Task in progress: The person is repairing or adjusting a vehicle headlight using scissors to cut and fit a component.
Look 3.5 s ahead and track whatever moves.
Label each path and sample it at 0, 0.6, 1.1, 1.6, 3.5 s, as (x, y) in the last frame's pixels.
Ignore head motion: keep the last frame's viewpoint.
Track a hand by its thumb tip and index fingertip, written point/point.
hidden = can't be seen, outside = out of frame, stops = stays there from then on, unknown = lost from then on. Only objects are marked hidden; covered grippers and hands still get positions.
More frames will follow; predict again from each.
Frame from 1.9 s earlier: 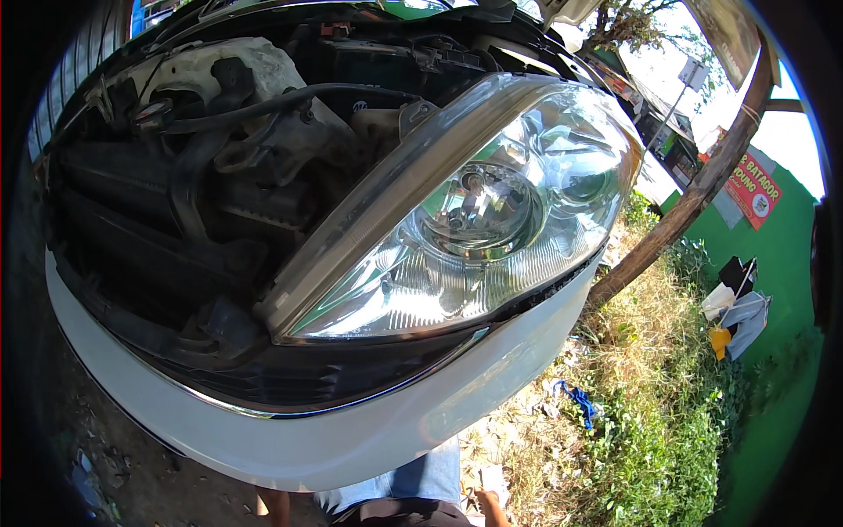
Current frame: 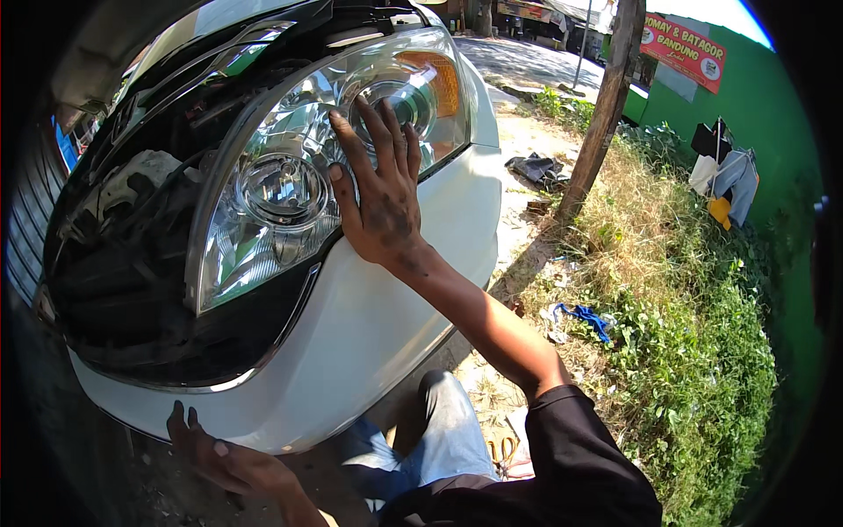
left hand: (212, 446)/(200, 419) (368, 251)/(345, 164) (370, 257)/(341, 155) (380, 256)/(359, 160) (313, 78)/(312, 80)
right hand: (334, 172)/(341, 117) (519, 93)/(537, 79) (516, 88)/(527, 72) (456, 111)/(474, 54) (327, 205)/(294, 157)

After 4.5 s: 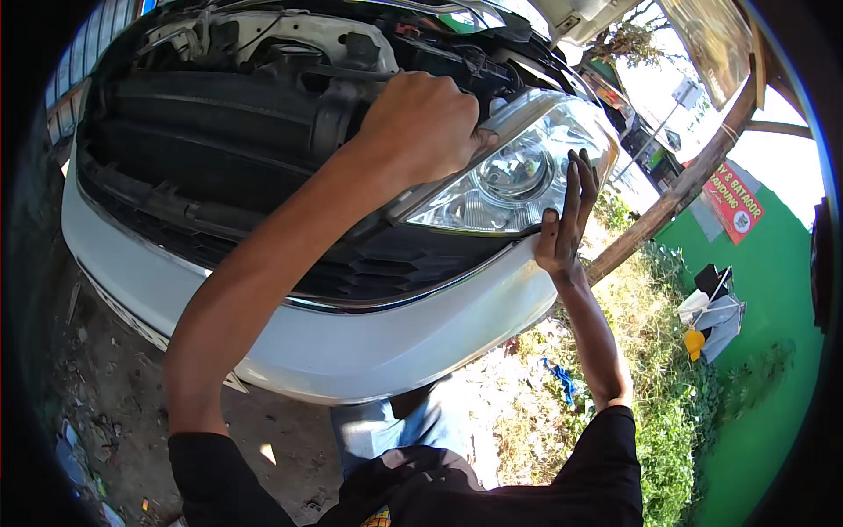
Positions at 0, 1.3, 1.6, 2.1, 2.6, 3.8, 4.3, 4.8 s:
left hand: (498, 146)/(453, 133) (493, 254)/(519, 149) (494, 253)/(526, 147) (529, 230)/(537, 156) (540, 156)/(502, 109) (540, 132)/(517, 115) (513, 152)/(468, 124) (496, 268)/(522, 165)
right hand: (557, 212)/(574, 164) (523, 214)/(546, 160) (556, 202)/(566, 151) (563, 203)/(566, 153) (567, 198)/(570, 151) (505, 119)/(513, 104) (541, 188)/(556, 149) (520, 207)/(559, 156)

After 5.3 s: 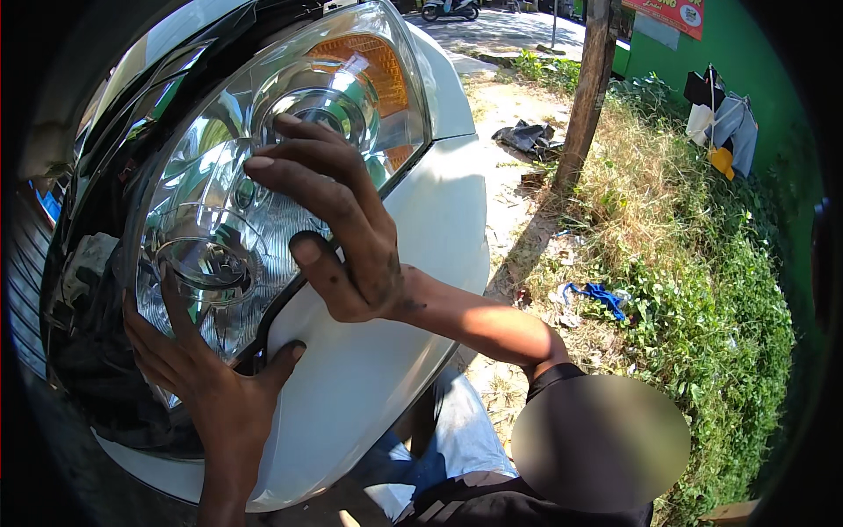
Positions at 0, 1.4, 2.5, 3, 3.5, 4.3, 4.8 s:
left hand: (289, 348)/(161, 275) (301, 341)/(171, 269) (305, 339)/(186, 261) (287, 339)/(176, 270) (286, 331)/(174, 263) (328, 316)/(279, 198) (318, 308)/(271, 196)
right hand: (302, 244)/(267, 164) (490, 189)/(494, 86) (316, 170)/(330, 93) (292, 181)/(312, 100) (290, 179)/(314, 99) (336, 155)/(335, 96) (547, 344)/(545, 334)

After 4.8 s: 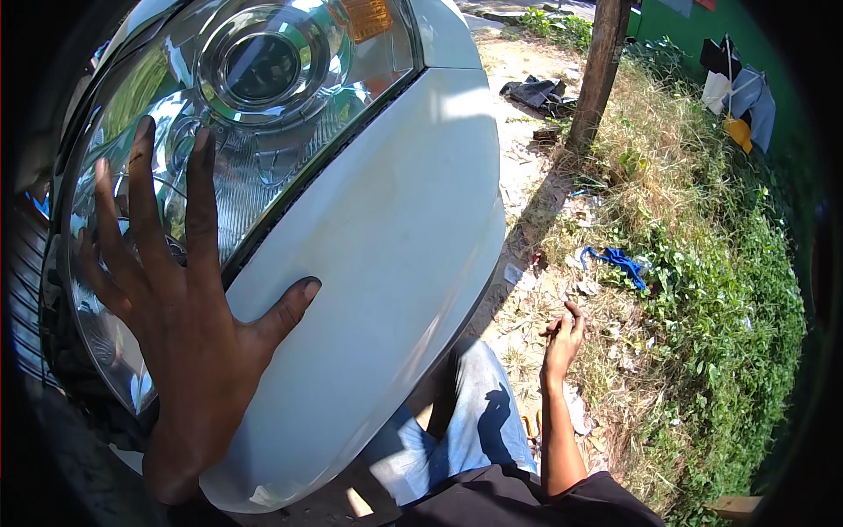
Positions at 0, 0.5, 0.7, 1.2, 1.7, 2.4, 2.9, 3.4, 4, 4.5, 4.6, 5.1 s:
left hand: (290, 287)/(207, 150) (286, 288)/(197, 153) (288, 287)/(204, 152) (289, 302)/(225, 162) (312, 294)/(233, 143) (302, 338)/(206, 191) (341, 356)/(355, 293) (331, 379)/(342, 335) (321, 401)/(330, 364) (104, 315)/(72, 270) (113, 308)/(83, 259) (102, 331)/(89, 274)
right hand: (568, 317)/(566, 304) (504, 395)/(511, 382) (502, 394)/(509, 380) (496, 390)/(503, 379) (516, 357)/(519, 342) (597, 69)/(611, 54) (512, 15)/(540, 15) outside (416, 4)/outside (361, 99)/(362, 58) (326, 218)/(332, 184) (288, 280)/(307, 261)

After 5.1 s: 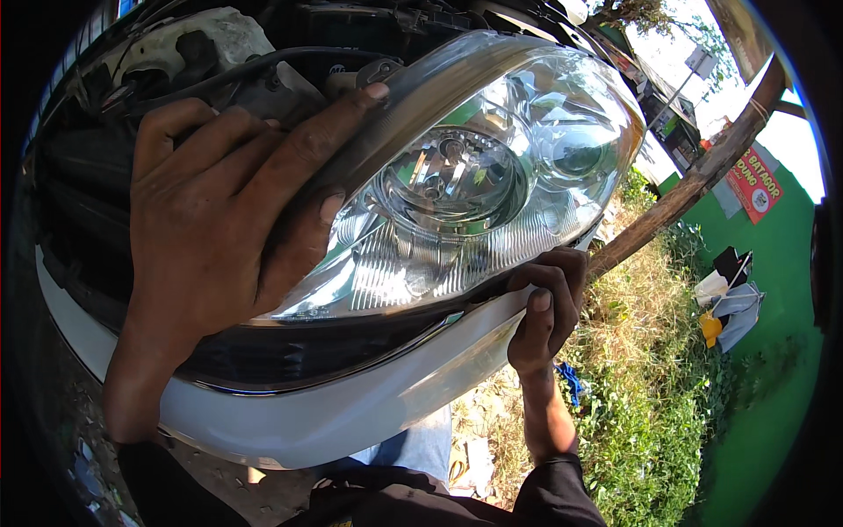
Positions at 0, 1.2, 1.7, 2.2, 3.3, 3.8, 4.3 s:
left hand: (322, 190)/(344, 111) (321, 208)/(301, 128) unknown
right hand: (532, 291)/(515, 278) (554, 295)/(548, 275) (569, 275)/(548, 258) (567, 276)/(543, 255) (563, 275)/(559, 274) (557, 257)/(533, 263) (548, 260)/(545, 244)

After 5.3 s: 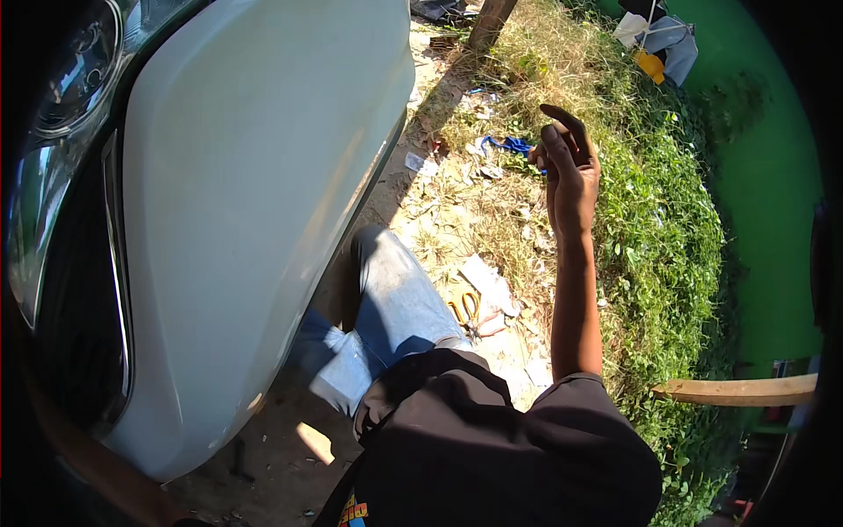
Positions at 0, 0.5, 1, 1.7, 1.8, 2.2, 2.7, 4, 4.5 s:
orange-handled scissors: (468, 316) (468, 316) (462, 315) (437, 382) (441, 389) outside hidden outside outside
right hand: (548, 130)/(544, 108) (460, 350)/(482, 331) (460, 313)/(454, 324) (418, 359)/(408, 344) (423, 364)/(408, 347) (454, 350)/(410, 323) (393, 322)/(376, 299) outside outside

